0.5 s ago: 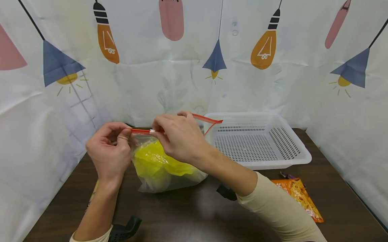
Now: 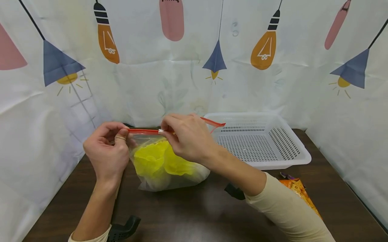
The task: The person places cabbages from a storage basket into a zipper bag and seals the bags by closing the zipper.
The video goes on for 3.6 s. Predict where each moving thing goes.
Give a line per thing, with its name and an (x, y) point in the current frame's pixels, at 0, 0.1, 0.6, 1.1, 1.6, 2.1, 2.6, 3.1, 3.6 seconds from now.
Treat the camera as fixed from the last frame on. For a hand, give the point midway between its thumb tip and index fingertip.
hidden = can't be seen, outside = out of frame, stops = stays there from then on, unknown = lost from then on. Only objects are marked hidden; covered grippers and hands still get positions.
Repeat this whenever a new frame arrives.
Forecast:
clear zipper bag with red seal containing cabbages: (171, 157) (171, 157) (173, 158) (173, 159) (172, 157) (170, 157) (167, 156) (163, 155) (162, 135)
left hand: (118, 127) (117, 128) (121, 128) (133, 129) (128, 127) (121, 126) (115, 124) (105, 124) (106, 106)
right hand: (156, 134) (158, 134) (163, 136) (165, 134) (176, 132) (191, 130) (201, 129) (207, 126) (198, 106)

